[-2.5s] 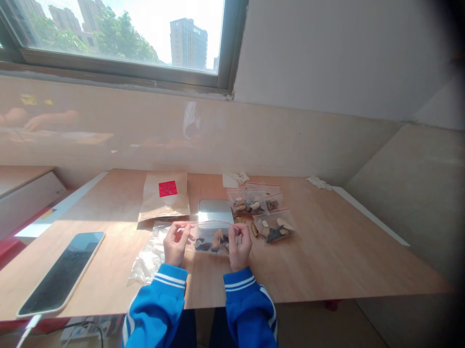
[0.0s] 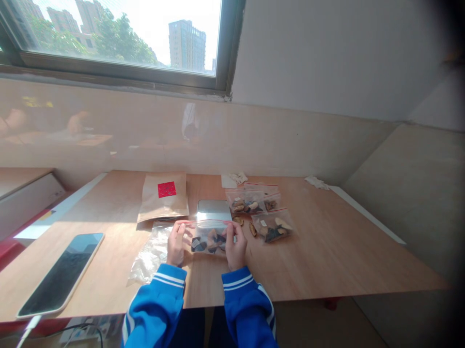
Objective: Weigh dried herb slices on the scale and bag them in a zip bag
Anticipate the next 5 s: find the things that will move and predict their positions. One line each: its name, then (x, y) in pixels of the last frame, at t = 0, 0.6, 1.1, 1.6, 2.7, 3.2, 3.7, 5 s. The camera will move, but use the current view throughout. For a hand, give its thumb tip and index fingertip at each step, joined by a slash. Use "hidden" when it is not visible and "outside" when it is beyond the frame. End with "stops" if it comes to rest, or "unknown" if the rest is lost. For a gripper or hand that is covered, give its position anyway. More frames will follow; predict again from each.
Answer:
left hand: (185, 224)/(189, 225) (187, 223)/(190, 226) (194, 226)/(192, 225) (192, 227)/(190, 226) (196, 229)/(194, 226) (195, 230)/(195, 227) (199, 233)/(197, 230) (202, 234)/(202, 233)
right hand: (231, 226)/(225, 226) (232, 225)/(225, 226) (225, 226)/(224, 226) (224, 227)/(223, 228) (220, 226)/(219, 228) (216, 228)/(217, 225) (217, 228)/(217, 229) (215, 230)/(215, 233)

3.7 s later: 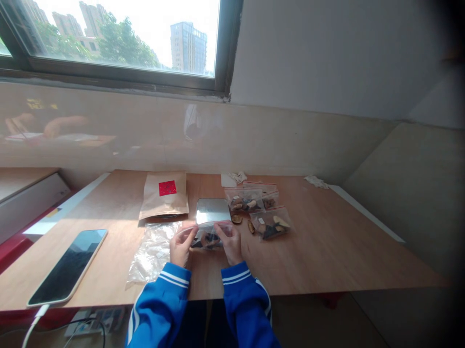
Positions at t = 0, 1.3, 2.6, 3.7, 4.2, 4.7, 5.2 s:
clear zip bag of herbs: (206, 237) (208, 239) (209, 242) (208, 244) (209, 248) (232, 225) (250, 207)
left hand: (198, 229)/(197, 227) (201, 231)/(201, 230) (207, 233)/(207, 235) (193, 228)/(199, 233) (182, 226)/(202, 234) (195, 229)/(210, 240) (197, 229)/(211, 243)
right hand: (216, 225)/(216, 226) (214, 227)/(213, 230) (209, 231)/(208, 233) (226, 222)/(213, 241) (239, 222)/(218, 236) unknown

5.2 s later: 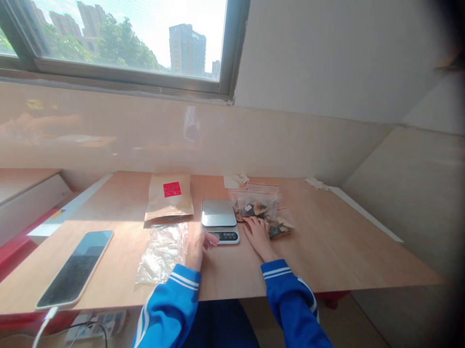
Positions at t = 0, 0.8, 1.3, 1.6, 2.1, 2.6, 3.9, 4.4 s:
round dried herb slice: (240, 218) (239, 223) (215, 207) stops
long dried herb slice: (255, 226) (253, 224) (236, 219) (227, 216) stops
kraft paper pouch with red label: (169, 198) (169, 198) (169, 198) (169, 198) (169, 198) (173, 195) (178, 201) (179, 201)
left hand: (205, 230)/(217, 243) (205, 229)/(216, 243) (204, 229)/(215, 242) (198, 229)/(211, 238) (168, 218)/(164, 205) (166, 212)/(166, 206) (175, 215)/(178, 211) (173, 215)/(175, 211)
right hand: (247, 226)/(243, 221) (246, 222)/(243, 222) (226, 209)/(221, 206) (233, 217)/(226, 216) (236, 217)/(228, 215) (236, 219)/(227, 218) unknown

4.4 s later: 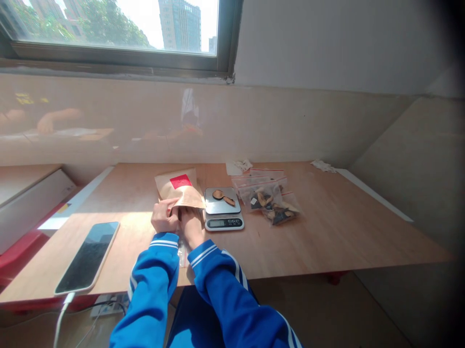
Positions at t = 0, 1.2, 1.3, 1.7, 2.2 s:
dark-edged dried herb slices: hidden (200, 209) (206, 207) (217, 202) (217, 201)

